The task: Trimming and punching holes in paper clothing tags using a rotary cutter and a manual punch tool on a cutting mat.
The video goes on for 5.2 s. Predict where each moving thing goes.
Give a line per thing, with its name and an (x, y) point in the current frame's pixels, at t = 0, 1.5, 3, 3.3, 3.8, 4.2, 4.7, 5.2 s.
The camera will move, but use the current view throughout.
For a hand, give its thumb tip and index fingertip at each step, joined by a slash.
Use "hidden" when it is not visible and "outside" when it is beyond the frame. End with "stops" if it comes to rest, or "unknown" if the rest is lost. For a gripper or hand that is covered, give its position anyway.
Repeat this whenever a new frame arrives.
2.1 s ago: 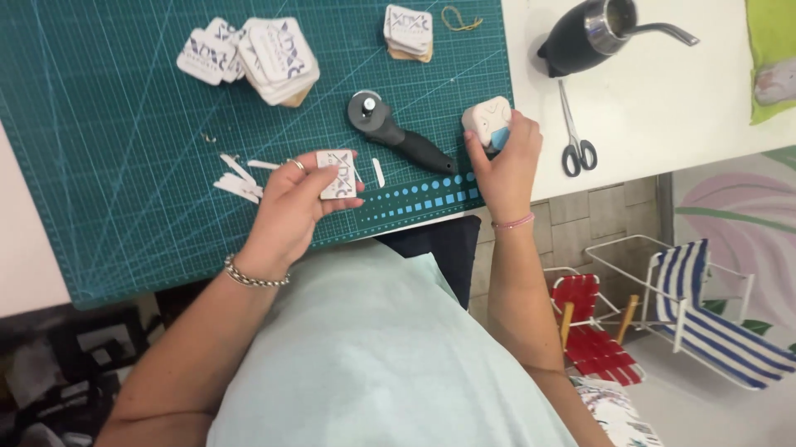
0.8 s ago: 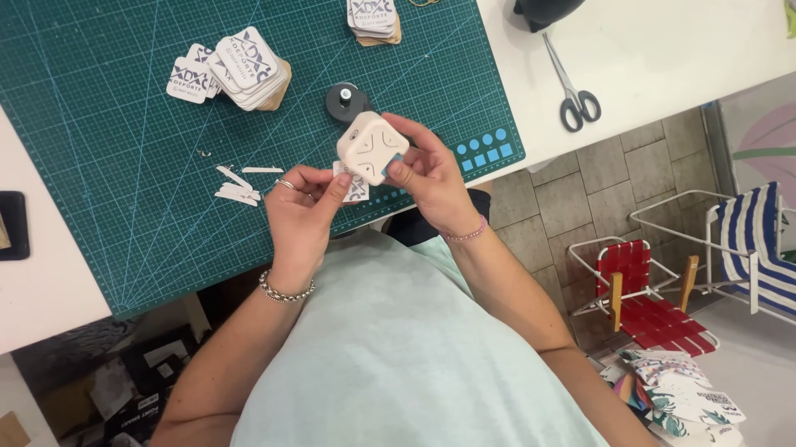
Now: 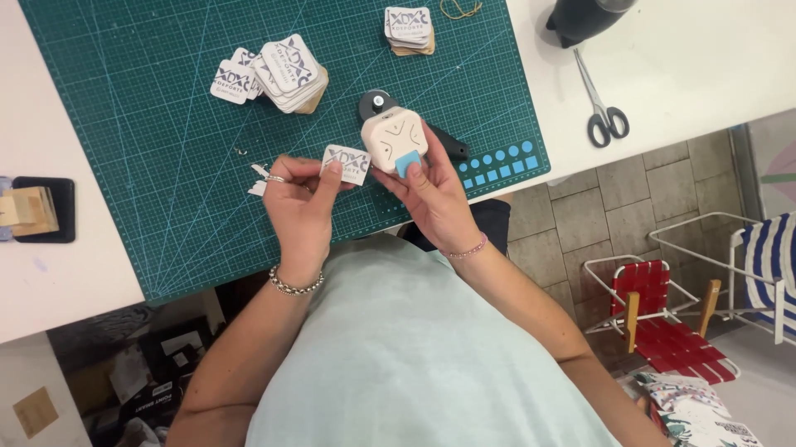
white corner punch with blue lever: (394, 142) (377, 157) (387, 140) (380, 146) (375, 157) (382, 149) (380, 162) (369, 170)
white printed paper tag: (346, 165) (343, 177) (324, 173) (337, 177) (348, 182) (341, 185) (330, 178) (331, 184)
left hand: (338, 163)/(322, 170) (342, 174)/(328, 157) (324, 171)/(303, 179) (335, 175)/(314, 176) (351, 182)/(334, 172) (341, 187)/(326, 166) (327, 174)/(300, 177) (332, 180)/(306, 188)
right hand: (412, 164)/(418, 118) (390, 179)/(389, 124) (401, 161)/(403, 116) (396, 168)/(401, 123) (387, 181)/(391, 128) (399, 168)/(396, 129) (396, 184)/(398, 139) (383, 194)/(389, 145)

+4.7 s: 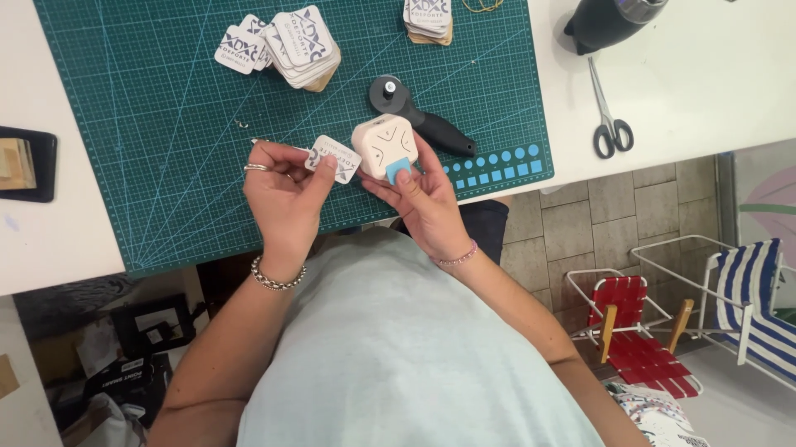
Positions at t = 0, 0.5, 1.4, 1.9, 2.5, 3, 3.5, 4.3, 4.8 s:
white corner punch with blue lever: (386, 148) (374, 155) (522, 118) (532, 118) (518, 108) (504, 65) (506, 68) (505, 62) (505, 62)
white printed paper tag: (333, 159) (334, 166) (389, 71) (428, 4) outside stops
white printed paper tag: (303, 35) (303, 35) (303, 35) (303, 35) (303, 35) (306, 31) (338, 9) (420, 120) (416, 125)
left hand: (330, 155)/(301, 155) (334, 162)/(306, 168) (372, 51)/(385, 20) outside (296, 9)/outside (332, 64)/(306, 3) (383, 38)/outside (409, 96)/(407, 95) (406, 116)/(407, 84)
right hand: (401, 173)/(405, 128) (386, 182)/(396, 132) (518, 143)/(553, 110) (530, 141)/(566, 111) (519, 127)/(543, 95) (520, 78)/(527, 61) (516, 86)/(546, 61) (443, 116)/(436, 125) (439, 118)/(432, 126)

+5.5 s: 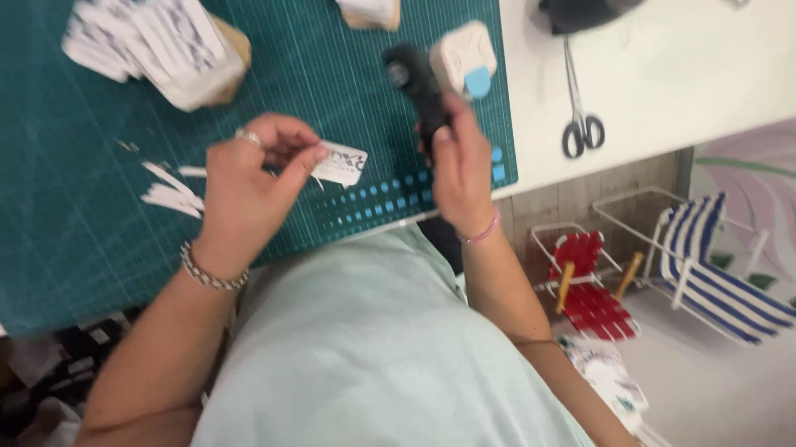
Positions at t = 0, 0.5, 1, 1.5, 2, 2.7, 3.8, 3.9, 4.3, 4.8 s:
black rotary cutter: (425, 102) (493, 195) (455, 179) (446, 192) (441, 195) (428, 200) (418, 198) stops
white printed paper tag: (338, 164) (396, 170) (379, 168) (377, 162) (374, 157) stops
left hand: (324, 150)/(314, 140) (401, 165)/(389, 139) (380, 183)/(373, 154) (377, 174)/(376, 147) (376, 169)/(381, 139) (374, 172)/(382, 149) (374, 169)/(380, 147) (373, 171)/(380, 147) (373, 169)/(379, 145) (371, 172)/(366, 140)
right hand: (449, 131)/(435, 103) (466, 196)/(477, 196) (442, 194)/(443, 172) (440, 212)/(440, 213) (436, 214)/(434, 211) (422, 222)/(438, 194) (416, 222)/(433, 194) (419, 222)/(435, 192) (415, 221)/(435, 195) (410, 219)/(435, 217)

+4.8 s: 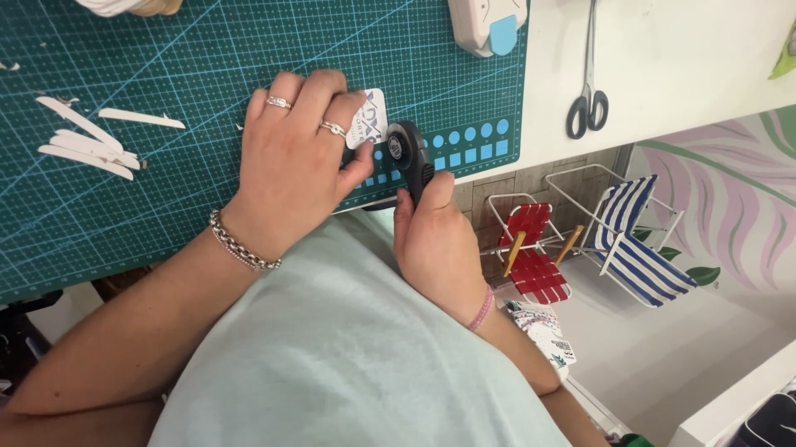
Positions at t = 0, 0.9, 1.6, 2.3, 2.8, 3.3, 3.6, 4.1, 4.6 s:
black rotary cutter: (417, 174) (461, 179) (443, 178) (428, 177) (428, 176) (428, 175) (432, 176) (438, 174) (437, 168)
white printed paper tag: (363, 118) (368, 111) (368, 111) (366, 110) (366, 109) (368, 106) stops
left hand: (364, 139)/(362, 99) (365, 130)/(364, 91) (368, 130)/(375, 94) (365, 129)/(374, 91) (365, 130)/(372, 90) (364, 128)/(368, 97) (363, 124)/(368, 92) (361, 120)/(367, 91) (360, 116)/(368, 90)
right hand: (401, 197)/(428, 195) (477, 179)/(437, 189) (434, 196)/(440, 198) (414, 204)/(429, 200) (414, 203)/(431, 203) (411, 202)/(435, 198) (415, 203)/(443, 201) (419, 202)/(451, 196) (417, 196)/(448, 189)

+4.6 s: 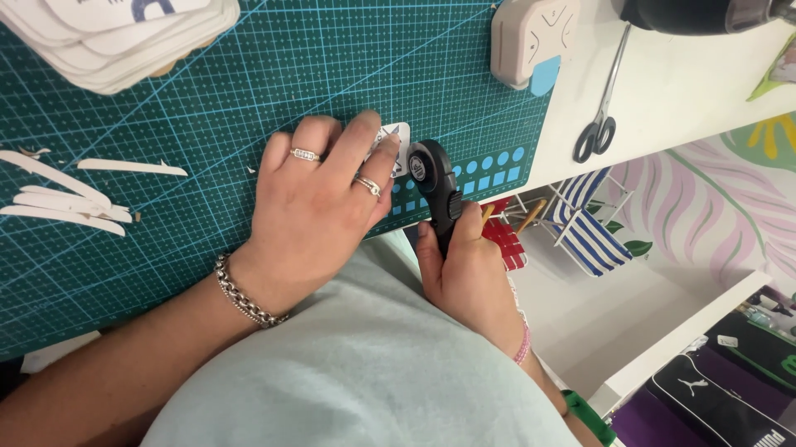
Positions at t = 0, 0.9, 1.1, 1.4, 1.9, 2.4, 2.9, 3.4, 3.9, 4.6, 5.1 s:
white corner punch with blue lever: (534, 43) (534, 43) (534, 43) (534, 43) (523, 28) (494, 119) (460, 146) (442, 162) (489, 138) (453, 171) (507, 138)
black rotary cutter: (442, 196) (441, 151) (480, 130) (451, 119) (463, 122) stops
white printed paper tag: (389, 149) (386, 153) (386, 158) (386, 183) (403, 205) (434, 217) (406, 227) (389, 223) (399, 232) (394, 227) (393, 222)
left hand: (378, 164)/(391, 141) (378, 170)/(390, 143) (376, 182)/(390, 130) (376, 188)/(386, 162) (386, 186)/(363, 168) (411, 184)/(383, 166) (386, 192)/(352, 163) (377, 194)/(353, 160) (376, 195)/(349, 176) (382, 205)/(370, 174) (376, 206)/(376, 173)
right hand: (424, 232)/(454, 223) (424, 187)/(451, 189) (467, 169)/(495, 128) (446, 154)/(479, 117) (505, 54)/(564, 36) (495, 192)/(514, 87) (438, 217)/(507, 98) (444, 221)/(473, 140) (509, 205)/(522, 99) (461, 225)/(505, 119) (513, 187)/(557, 104)

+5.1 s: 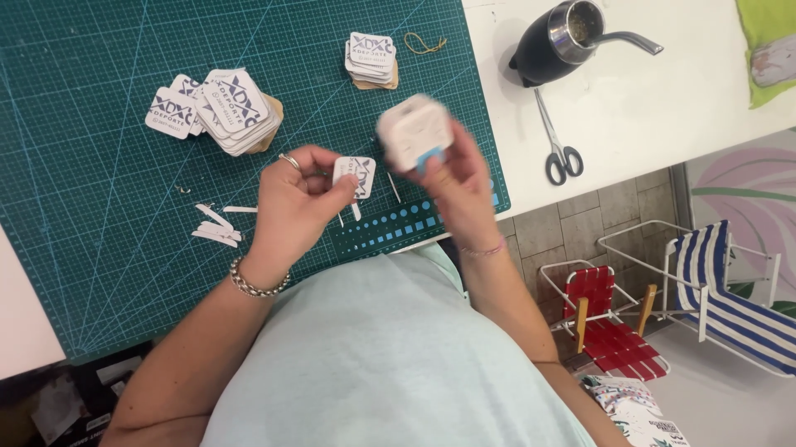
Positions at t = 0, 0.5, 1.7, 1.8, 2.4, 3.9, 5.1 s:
white corner punch with blue lever: (415, 134) (460, 111) stops
white printed paper tag: (353, 176) (365, 175) (374, 43) (371, 48) (380, 64) stops
white printed paper tag: (235, 101) (235, 101) (235, 101) (235, 101) (235, 101) (235, 101) (238, 166)
left hand: (353, 183)/(353, 169) (355, 178)/(344, 150) (377, 38)/(379, 31) (375, 40)/(373, 36) (362, 97)/(400, 50) (263, 116)/(237, 45) (270, 184)/(231, 135)
right hand: (428, 158)/(440, 113) (476, 117)/(482, 96) (451, 186)/(447, 181) (451, 187)/(448, 181) (447, 185)/(443, 181) (451, 187)/(447, 184) (364, 244)/(386, 177)

